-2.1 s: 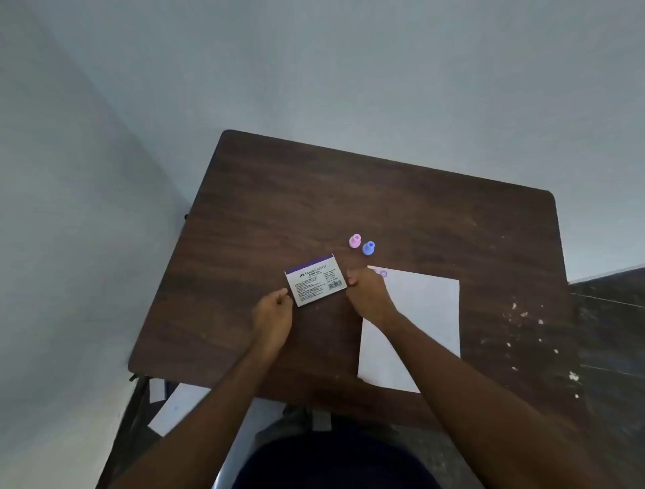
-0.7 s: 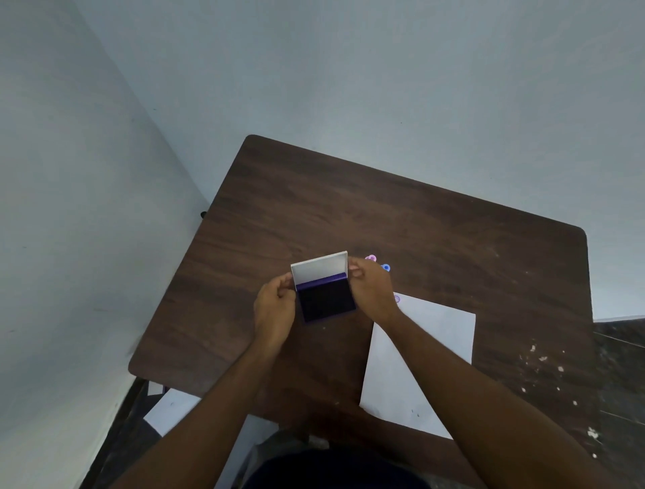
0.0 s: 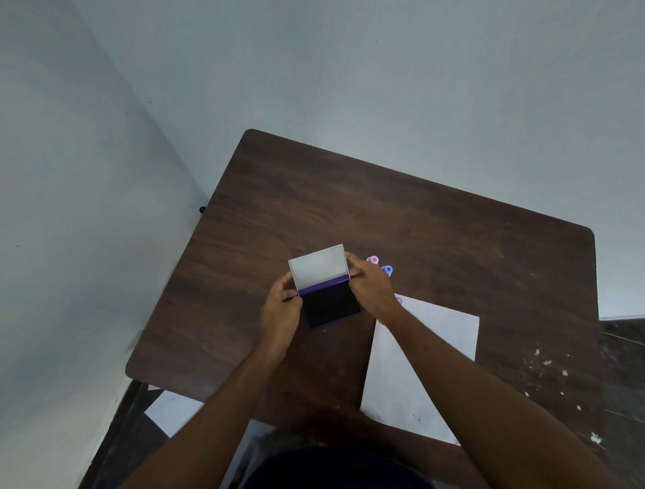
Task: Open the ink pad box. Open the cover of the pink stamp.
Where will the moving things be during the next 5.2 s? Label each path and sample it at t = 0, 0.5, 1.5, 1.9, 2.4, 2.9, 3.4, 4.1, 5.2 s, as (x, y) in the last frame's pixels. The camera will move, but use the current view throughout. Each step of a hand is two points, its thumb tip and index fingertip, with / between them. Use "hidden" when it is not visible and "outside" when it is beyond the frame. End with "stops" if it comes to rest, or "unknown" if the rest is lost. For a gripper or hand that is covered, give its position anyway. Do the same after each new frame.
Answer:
pink stamp: (373, 260) (373, 260) (373, 260) (371, 262) (369, 254) (373, 269) (374, 278) (376, 278) (385, 272)
round pink stamp cap: hidden hidden hidden hidden (363, 255) (363, 268) (367, 278) (367, 279) (353, 277)
left hand: (300, 298)/(293, 273) (293, 302)/(287, 280) (310, 284)/(320, 277) (314, 285)/(320, 280) (330, 275)/(337, 274) (371, 274)/(363, 257) (379, 280)/(372, 271) (376, 280)/(368, 271) (363, 282)/(359, 266)
right hand: (347, 268)/(343, 259) (349, 281)/(341, 280) (371, 257)/(381, 251) (365, 259)/(378, 257) (371, 249)/(375, 248) (379, 271)/(372, 269) (385, 276)/(373, 272) (387, 276)/(377, 271) (392, 273)/(378, 267)

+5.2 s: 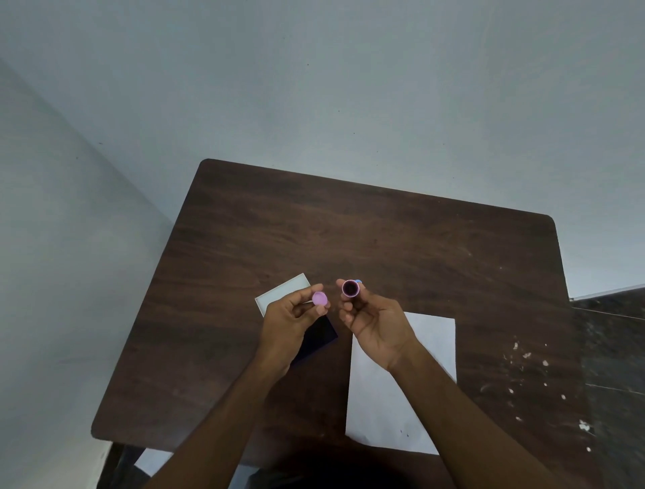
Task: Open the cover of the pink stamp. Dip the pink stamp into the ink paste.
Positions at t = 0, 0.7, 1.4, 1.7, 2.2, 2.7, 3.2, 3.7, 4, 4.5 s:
pink stamp: (351, 288) (357, 290) (357, 281) (353, 282) (339, 298) (310, 327) (305, 332) stops
round pink stamp cap: (319, 298) (323, 286) (323, 278) stops
left hand: (327, 303)/(322, 286) (324, 291)/(320, 277) (330, 280)/(328, 263) (337, 297)/(339, 271) (341, 313)/(328, 294) (313, 361)/(293, 318) (310, 354)/(292, 318) stops
right hand: (356, 290)/(343, 285) (362, 290)/(347, 287) (362, 283)/(348, 280) (358, 284)/(345, 279) (346, 297)/(333, 295) (306, 322)/(312, 323) (302, 335)/(311, 318) (299, 348)/(302, 320) stops

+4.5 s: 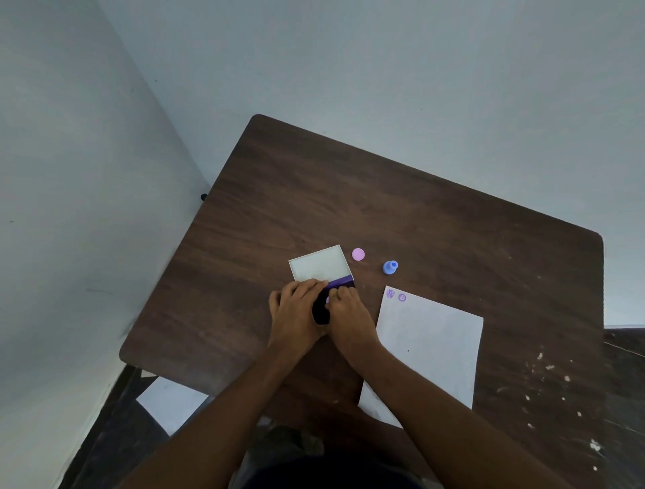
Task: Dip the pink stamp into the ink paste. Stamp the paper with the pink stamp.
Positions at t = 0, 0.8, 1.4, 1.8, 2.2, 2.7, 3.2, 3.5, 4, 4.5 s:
pink stamp: (329, 300) (384, 300) (406, 299) (428, 306) (417, 300) (413, 303) (414, 304) (414, 304) stops
left hand: (333, 324)/(323, 285) (396, 322)/(376, 284) (403, 311)/(387, 286) (399, 303)/(392, 283) (401, 315)/(400, 294) (401, 313)/(390, 287) (405, 313)/(394, 291) (402, 319)/(391, 296) stops
right hand: (324, 321)/(330, 293) (390, 301)/(369, 291) (415, 299)/(401, 298) (424, 300)/(427, 309) (412, 297)/(416, 300) (406, 301)/(413, 304) (408, 301)/(414, 305) (407, 302)/(413, 306) (406, 298)/(414, 304) (408, 296)/(416, 302)

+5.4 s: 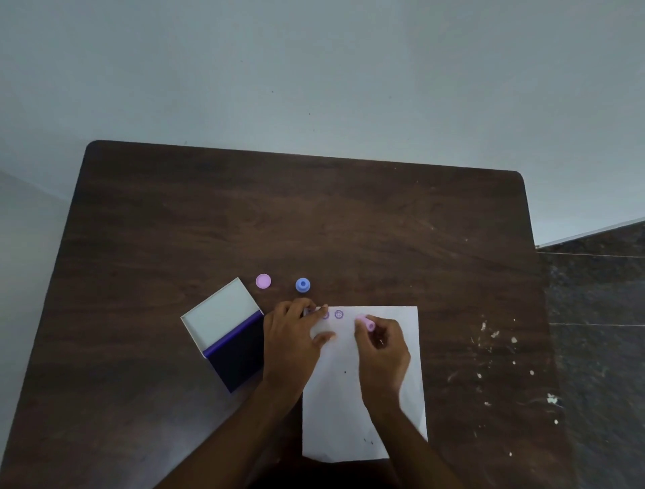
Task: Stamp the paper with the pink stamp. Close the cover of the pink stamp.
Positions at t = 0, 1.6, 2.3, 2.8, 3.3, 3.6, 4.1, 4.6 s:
pink stamp: (368, 324) (307, 292) (304, 289) (302, 296) (303, 297) (297, 277) (277, 277) (278, 277)
round pink stamp cap: (263, 281) (261, 280) (284, 299) (290, 297) (295, 295) (288, 276) hidden hidden
left hand: (335, 332)/(318, 305) (264, 278)/(257, 272) (294, 313)/(284, 287) unknown
right hand: (359, 320)/(365, 322) (311, 296)/(296, 292) (315, 292)/(302, 286) (310, 299)/(308, 282) (307, 296)/(304, 289) (303, 276)/(305, 265) (274, 269)/(280, 272) (276, 284)/(285, 267)

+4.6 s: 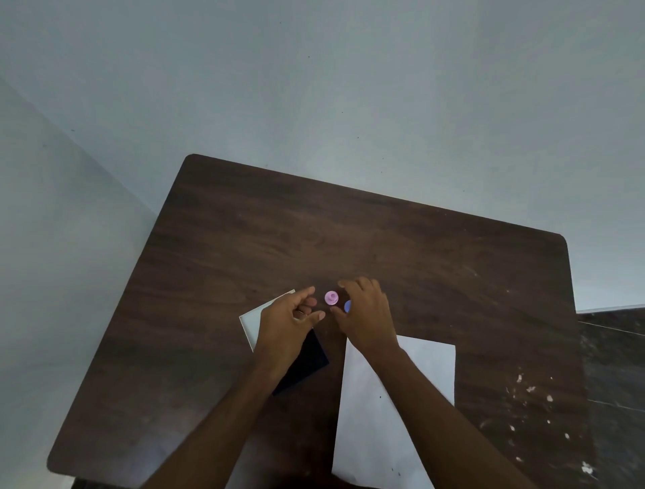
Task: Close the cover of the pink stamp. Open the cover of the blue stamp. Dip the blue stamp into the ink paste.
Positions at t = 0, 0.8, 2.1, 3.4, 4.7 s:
blue stamp: (348, 307) (362, 312) (377, 317) (391, 306) (308, 352)
round blue stamp cap: hidden (355, 312) (350, 318) hidden (322, 313)
left hand: (322, 313)/(312, 287) (352, 315)/(343, 293) (353, 327)/(343, 310) (335, 306)/(330, 302) (295, 399)/(262, 342)
right hand: (331, 301)/(340, 288) (367, 310)/(363, 309) (385, 314)/(371, 314) (397, 302)/(373, 302) (304, 351)/(310, 350)

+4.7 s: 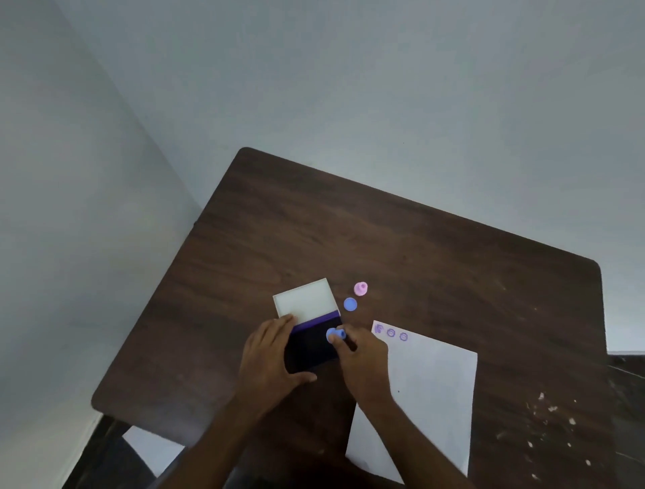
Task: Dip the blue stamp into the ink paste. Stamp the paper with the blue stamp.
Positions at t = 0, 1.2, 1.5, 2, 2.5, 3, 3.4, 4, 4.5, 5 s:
blue stamp: (336, 335) (317, 339) (317, 339) (317, 339) (317, 338) (368, 332) (423, 345) (456, 352) (461, 350) (435, 347)
left hand: (320, 376)/(293, 321) (318, 365)/(299, 321) (317, 366)/(298, 321) (317, 364)/(298, 321) (319, 364)/(299, 321) (338, 348)/(325, 309) (428, 368)/(417, 329) (459, 368)/(448, 337) (469, 367)/(458, 336) (409, 351)/(401, 328)
right hand: (333, 332)/(337, 334) (314, 368)/(320, 344) (313, 359)/(321, 335) (310, 355)/(319, 334) (308, 352)/(318, 330) (372, 333)/(359, 332) (430, 345)/(407, 331) (459, 351)/(437, 334) (463, 349)/(443, 333) (433, 344)/(431, 348)

